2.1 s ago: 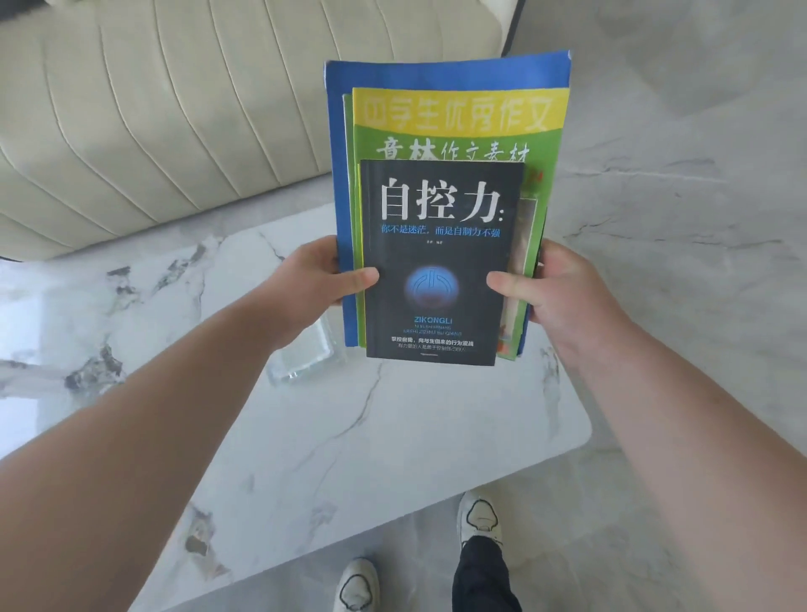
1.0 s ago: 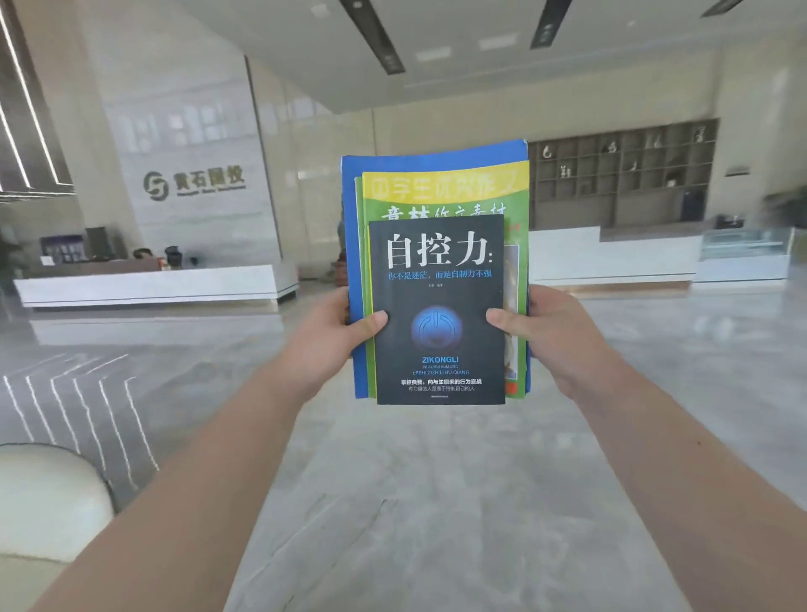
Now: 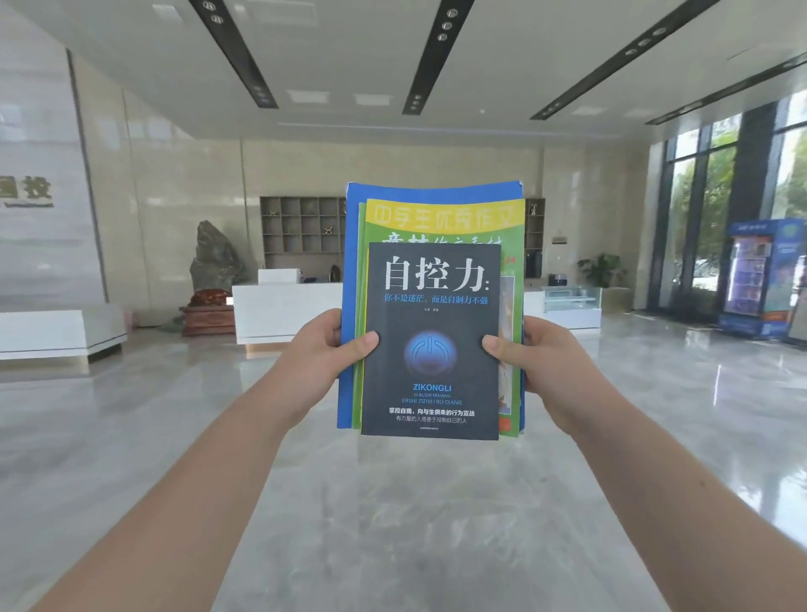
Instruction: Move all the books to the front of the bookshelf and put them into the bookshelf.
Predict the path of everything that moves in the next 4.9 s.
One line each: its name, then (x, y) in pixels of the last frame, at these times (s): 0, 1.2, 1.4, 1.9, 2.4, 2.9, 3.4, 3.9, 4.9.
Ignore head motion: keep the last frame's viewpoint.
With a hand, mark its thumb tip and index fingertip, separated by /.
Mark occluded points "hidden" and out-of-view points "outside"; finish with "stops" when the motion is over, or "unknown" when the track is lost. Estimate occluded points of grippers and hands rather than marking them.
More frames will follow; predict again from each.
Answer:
stack of books: (432, 313) (447, 265) (442, 268) (459, 264) (484, 264) (505, 263) (533, 264) (550, 264) (597, 265)
left hand: (372, 331)/(376, 322) (428, 269)/(433, 267) (427, 271)/(431, 269) (447, 267)/(450, 265) (474, 267)/(476, 265) (497, 265)/(498, 264) (525, 266)/(527, 265) (543, 266)/(545, 266) (590, 267)/(592, 267)
right hand: (487, 339)/(478, 329) (461, 273)/(461, 269) (455, 275)/(454, 272) (466, 269)/(467, 267) (492, 266)/(492, 265) (512, 266)/(512, 266) (538, 266)/(538, 265) (555, 267)/(555, 266) (602, 268)/(602, 267)

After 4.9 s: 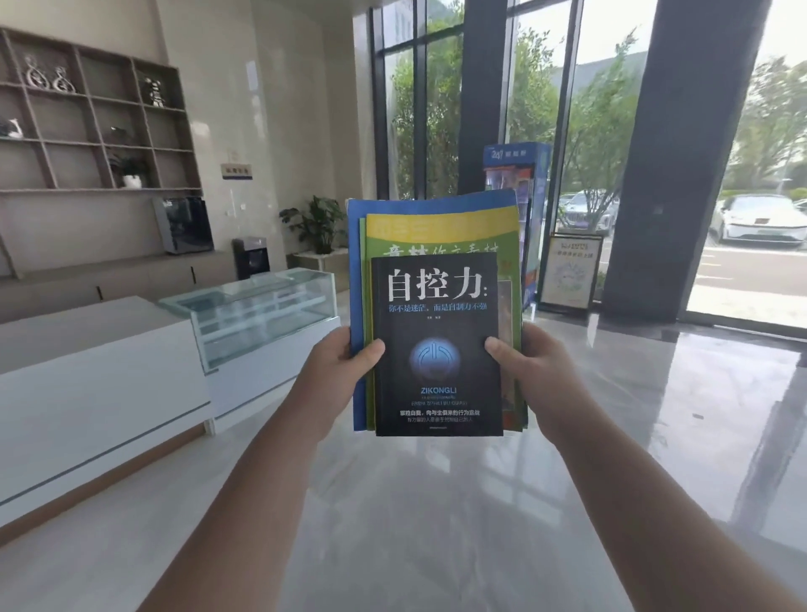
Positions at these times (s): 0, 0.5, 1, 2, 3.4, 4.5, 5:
stack of books: (436, 317) (454, 246) (440, 221) (421, 210) (358, 208) (274, 208) (231, 209)
left hand: (378, 340)/(388, 338) (428, 254)/(430, 254) (425, 227)/(427, 226) (413, 214)/(413, 212) (354, 212)/(355, 211) (274, 210)/(273, 211) (235, 212)/(233, 212)
right hand: (488, 342)/(482, 332) (475, 258)/(473, 253) (455, 227)/(453, 225) (430, 214)/(429, 213) (365, 210)/(364, 209) (278, 210)/(277, 210) (232, 212)/(232, 212)

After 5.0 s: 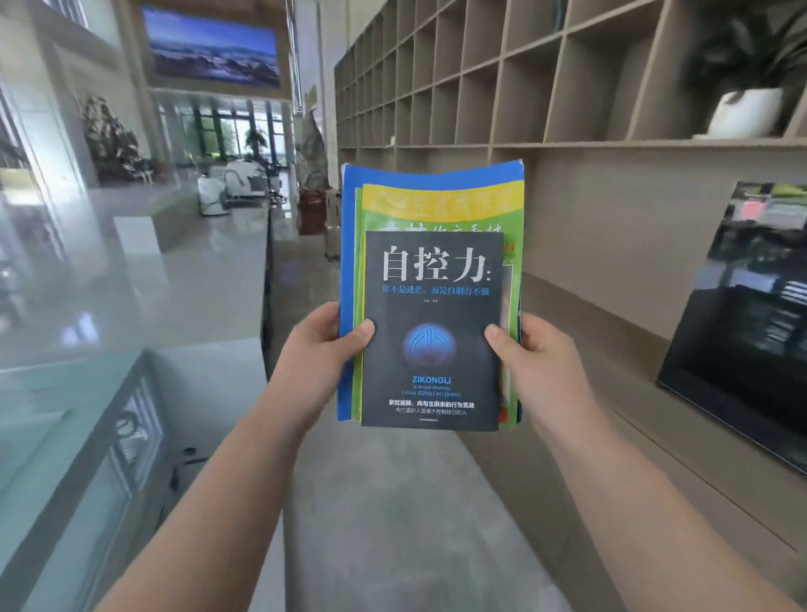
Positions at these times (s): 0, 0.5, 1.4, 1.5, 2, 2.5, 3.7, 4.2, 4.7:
stack of books: (430, 298) (441, 232) (411, 201) (415, 201) (449, 201) (478, 212) (508, 242) (508, 250) (510, 250)
left hand: (369, 324)/(375, 316) (416, 246)/(416, 242) (394, 207)/(395, 206) (398, 208)/(399, 206) (434, 204)/(437, 203) (467, 213)/(474, 213) (498, 253)/(502, 251) (496, 260)/(496, 265) (491, 266)/(494, 265)
right hand: (491, 330)/(481, 332) (469, 247)/(464, 249) (425, 211)/(424, 209) (429, 211)/(428, 209) (458, 210)/(459, 205) (484, 217)/(487, 216) (499, 258)/(508, 249) (494, 263)/(505, 263) (496, 262)/(509, 261)

